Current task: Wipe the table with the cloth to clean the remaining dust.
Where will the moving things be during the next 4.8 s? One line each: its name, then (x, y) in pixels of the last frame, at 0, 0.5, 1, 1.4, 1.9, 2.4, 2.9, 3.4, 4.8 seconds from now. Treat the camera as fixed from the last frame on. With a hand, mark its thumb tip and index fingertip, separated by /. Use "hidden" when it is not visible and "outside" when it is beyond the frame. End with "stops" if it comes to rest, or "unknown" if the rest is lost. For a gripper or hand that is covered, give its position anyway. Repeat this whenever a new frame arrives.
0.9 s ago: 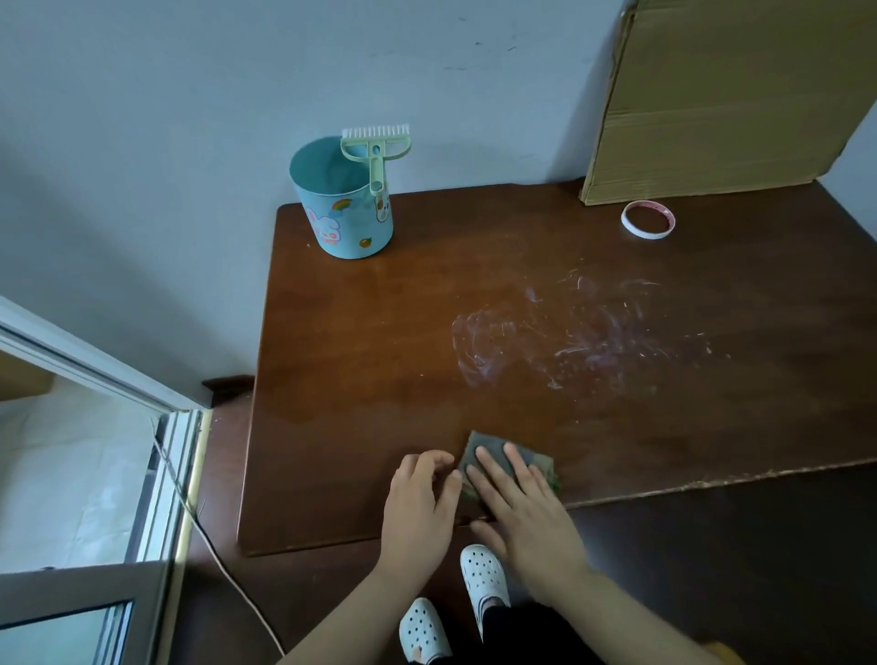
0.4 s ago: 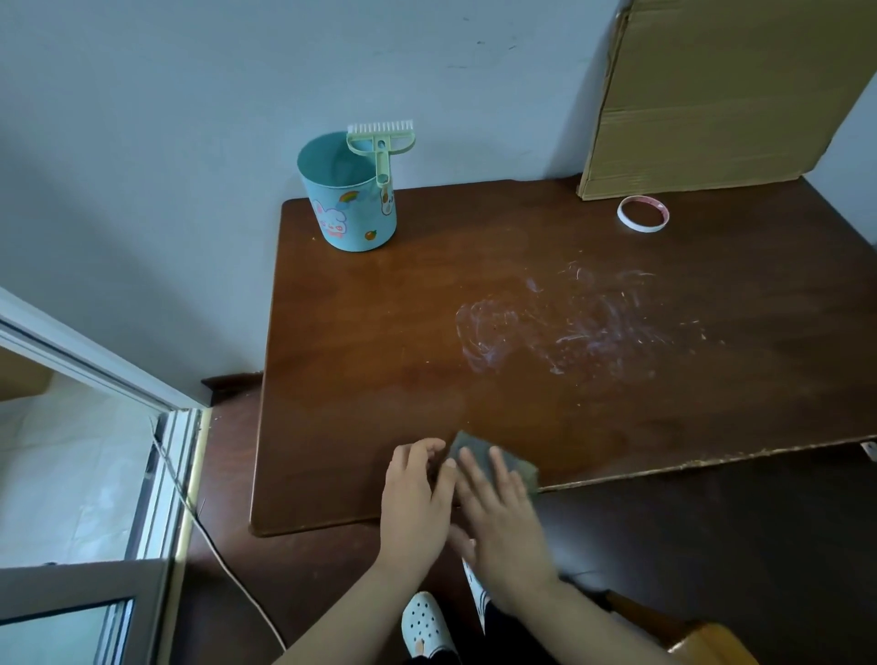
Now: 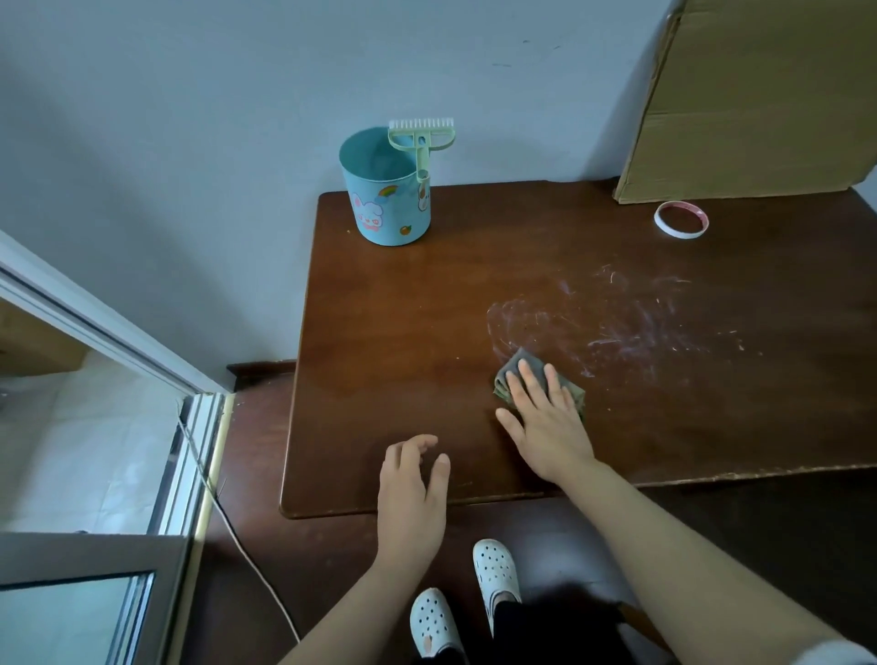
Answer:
folded grey-green cloth: (536, 385) (483, 380) (438, 392) (385, 447) (335, 441) (304, 411) (403, 477) (562, 425) (515, 276)
left hand: (441, 453)/(439, 434) (412, 445)/(414, 429) (390, 445)/(392, 430) (353, 451)/(357, 439) (318, 448)/(321, 436) (267, 475)/(274, 467) (350, 459)/(357, 450) (475, 445)/(475, 433) (500, 270)/(499, 263)
right hand: (498, 406)/(510, 367) (449, 411)/(454, 372) (411, 432)/(409, 387) (364, 519)/(338, 472) (327, 503)/(298, 463) (281, 466)/(263, 425) (395, 550)/(365, 517) (551, 443)/(555, 442) (515, 263)/(519, 260)

